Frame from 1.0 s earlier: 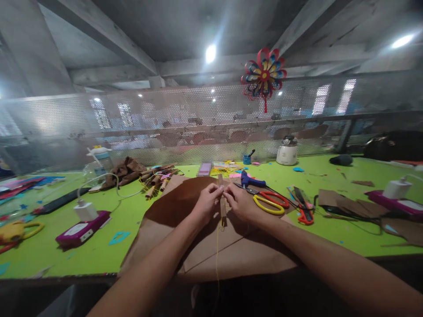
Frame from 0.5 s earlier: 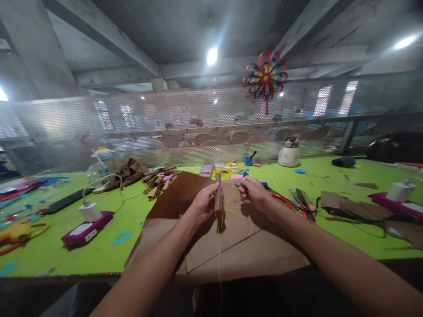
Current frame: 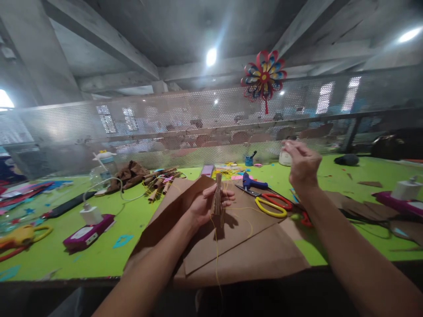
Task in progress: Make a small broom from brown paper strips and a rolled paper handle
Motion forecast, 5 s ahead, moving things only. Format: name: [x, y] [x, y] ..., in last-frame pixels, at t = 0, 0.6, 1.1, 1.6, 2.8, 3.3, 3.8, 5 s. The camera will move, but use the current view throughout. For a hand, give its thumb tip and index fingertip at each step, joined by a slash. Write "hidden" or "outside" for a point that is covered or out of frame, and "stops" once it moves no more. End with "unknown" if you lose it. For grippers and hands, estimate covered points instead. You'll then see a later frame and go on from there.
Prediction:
folded brown paper strip bundle: [217, 201] [220, 204] [217, 201] [209, 193] [191, 174] [181, 175] [204, 181] [214, 183]
thin yellow string: [216, 231] [217, 240] [213, 239] [209, 231] [207, 228] [214, 191] [218, 204] [203, 203]
left hand: [218, 185]/[227, 193] [225, 194]/[236, 191] [221, 192]/[224, 195] [210, 181]/[215, 185] [186, 168]/[192, 167] [177, 169]/[181, 168] [204, 176]/[205, 174] unknown
right hand: [283, 147]/[282, 147] [232, 190]/[232, 192] [263, 160]/[262, 159] [287, 154]/[287, 150] [200, 209]/[198, 199] [240, 196]/[239, 204] [212, 192]/[210, 192] [226, 190]/[221, 189]

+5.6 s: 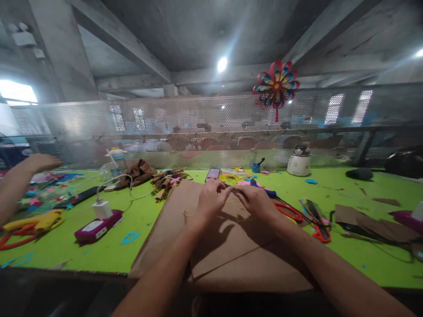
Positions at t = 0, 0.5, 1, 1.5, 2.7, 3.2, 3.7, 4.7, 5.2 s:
thin yellow string: [187, 216] [189, 211] [237, 212] [238, 208] [238, 201] [246, 217] [252, 215] [242, 205] [241, 203]
left hand: [230, 189]/[225, 191] [227, 191]/[228, 195] [210, 177]/[210, 182] [226, 186]/[222, 199] [222, 193]/[222, 194] [238, 201]/[242, 201] [233, 199]/[231, 204] [226, 196]/[231, 192] [227, 197]/[229, 196]
right hand: [237, 194]/[234, 192] [235, 196]/[227, 190] [238, 192]/[235, 190] [240, 188]/[237, 189] [243, 195]/[236, 192] [238, 194]/[242, 203] [279, 160]/[276, 171] [244, 186]/[245, 190] [252, 182]/[250, 187]

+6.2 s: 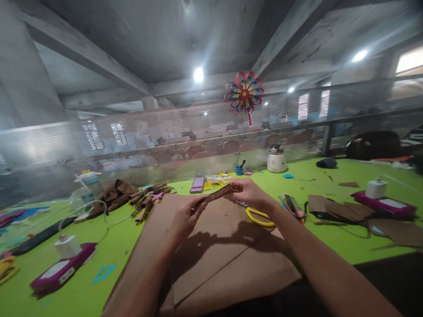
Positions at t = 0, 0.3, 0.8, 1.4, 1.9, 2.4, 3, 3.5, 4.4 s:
folded brown paper strip bundle: [215, 195] [208, 197] [219, 180] [233, 177] [234, 179] [236, 178] [235, 180] [229, 186] [220, 200]
thin yellow string: [238, 205] [229, 208] [204, 209] [175, 211] [157, 249] [184, 241] [172, 228] [154, 221] [165, 254]
left hand: [204, 205]/[208, 197] [198, 207]/[201, 199] [193, 201]/[198, 190] [174, 211]/[172, 215] [175, 221]/[172, 226] [167, 248]/[171, 242] [162, 222]/[157, 231] [124, 211]/[119, 220] [129, 233]/[119, 241]
right hand: [224, 197]/[223, 197] [221, 197]/[219, 199] [236, 180]/[234, 180] [246, 176]/[246, 177] [247, 176]/[247, 177] [249, 176]/[249, 176] [248, 176]/[248, 178] [244, 181]/[242, 182] [234, 190]/[233, 192]

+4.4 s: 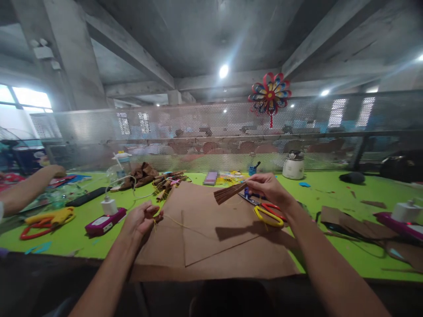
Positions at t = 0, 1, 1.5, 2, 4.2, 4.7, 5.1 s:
folded brown paper strip bundle: [232, 190] [237, 187] [248, 177] [252, 171] [247, 174] [245, 172] [234, 180]
thin yellow string: [182, 225] [177, 234] [184, 240] [203, 259] [216, 226] [217, 228] [210, 233]
left hand: [154, 204]/[146, 208] [136, 213]/[127, 216] [124, 224]/[125, 221] [140, 224]/[142, 222] unknown
right hand: [247, 183]/[245, 186] [253, 181]/[250, 184] [265, 173]/[263, 175] [268, 170]/[268, 172] [263, 172]/[261, 173] [263, 171]/[258, 172] [252, 178]/[247, 182]

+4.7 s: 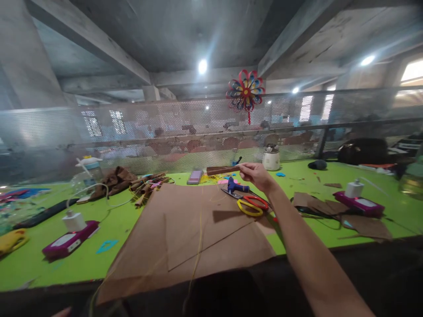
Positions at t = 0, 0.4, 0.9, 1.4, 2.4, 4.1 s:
folded brown paper strip bundle: [225, 170] [214, 179] [209, 189] [205, 190] [212, 195] [208, 201]
thin yellow string: [200, 229] [193, 236] [191, 227] [193, 224] [195, 228] [185, 235]
right hand: [241, 167]/[237, 169] [231, 175]/[227, 180] [220, 184]/[213, 182] [234, 176]/[239, 183] [238, 169]/[244, 172] [251, 163]/[247, 164]

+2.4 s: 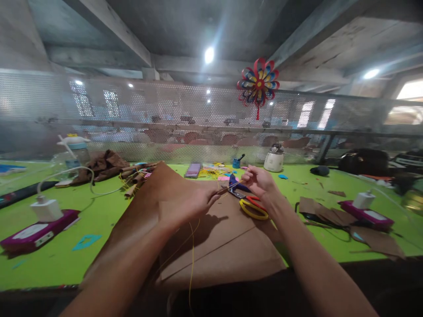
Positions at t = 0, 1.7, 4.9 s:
thin yellow string: [192, 229] [180, 235] [233, 205]
left hand: [221, 196]/[226, 192] [216, 202]/[214, 204] unknown
right hand: [246, 166]/[253, 170] [260, 161]/[255, 162] [281, 182]/[274, 179]

